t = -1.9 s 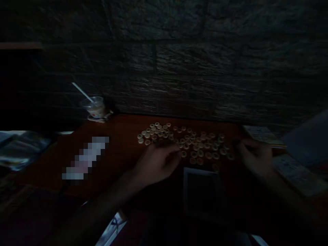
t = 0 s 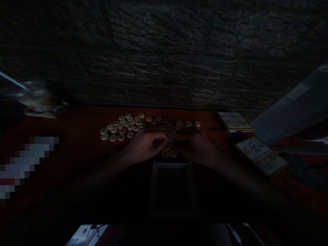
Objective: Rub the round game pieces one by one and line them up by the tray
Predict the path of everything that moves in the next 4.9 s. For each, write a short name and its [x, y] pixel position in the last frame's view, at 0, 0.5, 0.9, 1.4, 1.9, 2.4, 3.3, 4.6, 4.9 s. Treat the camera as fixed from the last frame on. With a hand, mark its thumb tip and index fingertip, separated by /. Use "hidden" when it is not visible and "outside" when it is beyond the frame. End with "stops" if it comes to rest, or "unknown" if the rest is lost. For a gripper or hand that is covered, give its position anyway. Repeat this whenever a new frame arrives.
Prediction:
round wooden chess piece with black character: hidden hidden hidden hidden hidden [182, 136] [171, 140] [178, 151] [178, 147]
left hand: [165, 140]/[167, 143] [168, 159]/[176, 161] [169, 161]/[177, 162] [166, 162]/[164, 167] [165, 146]/[167, 151] [185, 137]/[182, 141] [172, 141]/[172, 137] [178, 152]/[181, 147] [177, 149]/[181, 143]
right hand: [175, 146]/[174, 147] [189, 144]/[188, 145] [186, 150]/[184, 149] [181, 153]/[180, 151] [182, 144]/[183, 136] [181, 144]/[180, 138] [185, 154]/[181, 156] [174, 151]/[178, 154] [177, 148]/[178, 151]

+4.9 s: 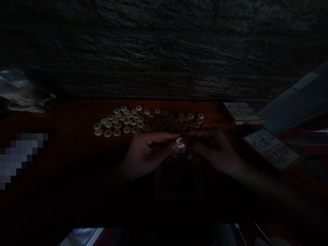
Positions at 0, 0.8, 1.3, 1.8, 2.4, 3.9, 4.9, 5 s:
left hand: [179, 145]/[183, 138] [178, 145]/[183, 138] [184, 154]/[192, 148] [185, 153]/[190, 140] [183, 157]/[191, 138] [177, 150]/[187, 137] [184, 156]/[189, 152] [183, 155]/[189, 152]
right hand: [179, 145]/[180, 147] [178, 149]/[180, 151] [177, 152]/[181, 150] [181, 147]/[183, 149] [178, 152]/[182, 150] [177, 159]/[175, 146] [178, 152]/[181, 153] [177, 154]/[183, 154]

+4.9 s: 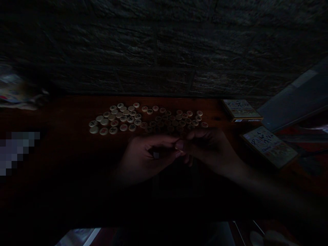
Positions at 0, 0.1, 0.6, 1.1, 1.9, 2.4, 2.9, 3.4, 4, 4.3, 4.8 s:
round wooden chess piece with black character: [179, 146] [179, 147] [177, 146] [179, 146] [177, 142] [181, 146] [177, 141] [178, 136] [178, 138] stops
left hand: [182, 154]/[188, 150] [181, 153]/[187, 150] [177, 144]/[183, 143] [179, 155]/[189, 142] [177, 147]/[182, 137] [179, 145]/[184, 142] [176, 138]/[179, 133] [179, 143]/[180, 130] [180, 147]/[180, 133] [177, 148]/[181, 136] [176, 141]/[173, 135]
right hand: [176, 150]/[179, 151] [175, 152]/[181, 153] [176, 145]/[175, 152] [174, 153]/[179, 151] [176, 152]/[173, 146] [173, 158]/[177, 149] [177, 147]/[171, 140] [179, 137]/[179, 135] [179, 145]/[177, 137] [178, 144]/[176, 141] [178, 152]/[179, 134]

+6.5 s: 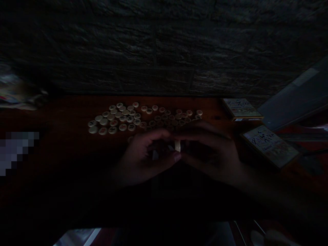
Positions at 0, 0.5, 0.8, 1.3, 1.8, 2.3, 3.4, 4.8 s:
left hand: [182, 155]/[179, 146] [180, 151]/[179, 146] [181, 155]/[180, 146] [179, 152]/[179, 145] [180, 152]/[180, 147] [179, 155]/[178, 146] [179, 147]/[181, 148] [181, 154]/[183, 141]
right hand: [179, 155]/[174, 141] [178, 156]/[174, 139] [179, 155]/[175, 141] [176, 157]/[174, 140] [179, 156]/[175, 143] [178, 156]/[175, 140] [180, 154]/[174, 141] [176, 152]/[180, 158]

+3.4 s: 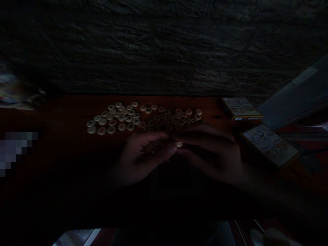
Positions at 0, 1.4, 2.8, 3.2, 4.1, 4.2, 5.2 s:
left hand: [178, 147]/[180, 147] [180, 153]/[182, 141] [178, 150]/[183, 140] [175, 141]/[181, 140] [180, 154]/[181, 148] [180, 152]/[181, 147] [182, 158]/[184, 143]
right hand: [180, 153]/[173, 140] [175, 152]/[179, 158] [177, 161]/[180, 150] [175, 158]/[175, 149] [173, 155]/[177, 156] [174, 154]/[177, 157] [173, 153]/[180, 154]

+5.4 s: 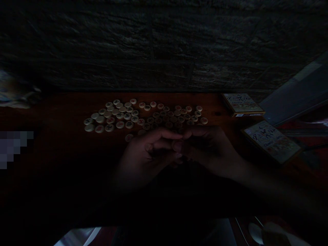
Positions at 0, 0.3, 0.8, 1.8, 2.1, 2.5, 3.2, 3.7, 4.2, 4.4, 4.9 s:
round wooden chess piece with black character: [178, 146] [179, 144] [177, 139] [174, 137] [175, 137] [176, 143] [175, 144] [177, 142] [162, 152] hidden hidden
left hand: [183, 154]/[183, 141] [183, 155]/[184, 142] [180, 148]/[181, 134] [173, 134]/[175, 131] [174, 133]/[173, 127] [175, 139]/[178, 125] [177, 142]/[181, 127] [162, 129]/[167, 121] [153, 114]/[157, 121] [151, 134]/[155, 141] [145, 140]/[152, 141]
right hand: [173, 152]/[179, 151] [172, 157]/[177, 152] [175, 146]/[178, 148] [181, 140]/[174, 141] [178, 148]/[178, 129] [177, 155]/[174, 138] [176, 155]/[171, 138] [179, 152]/[172, 138] [167, 158]/[160, 152] stops

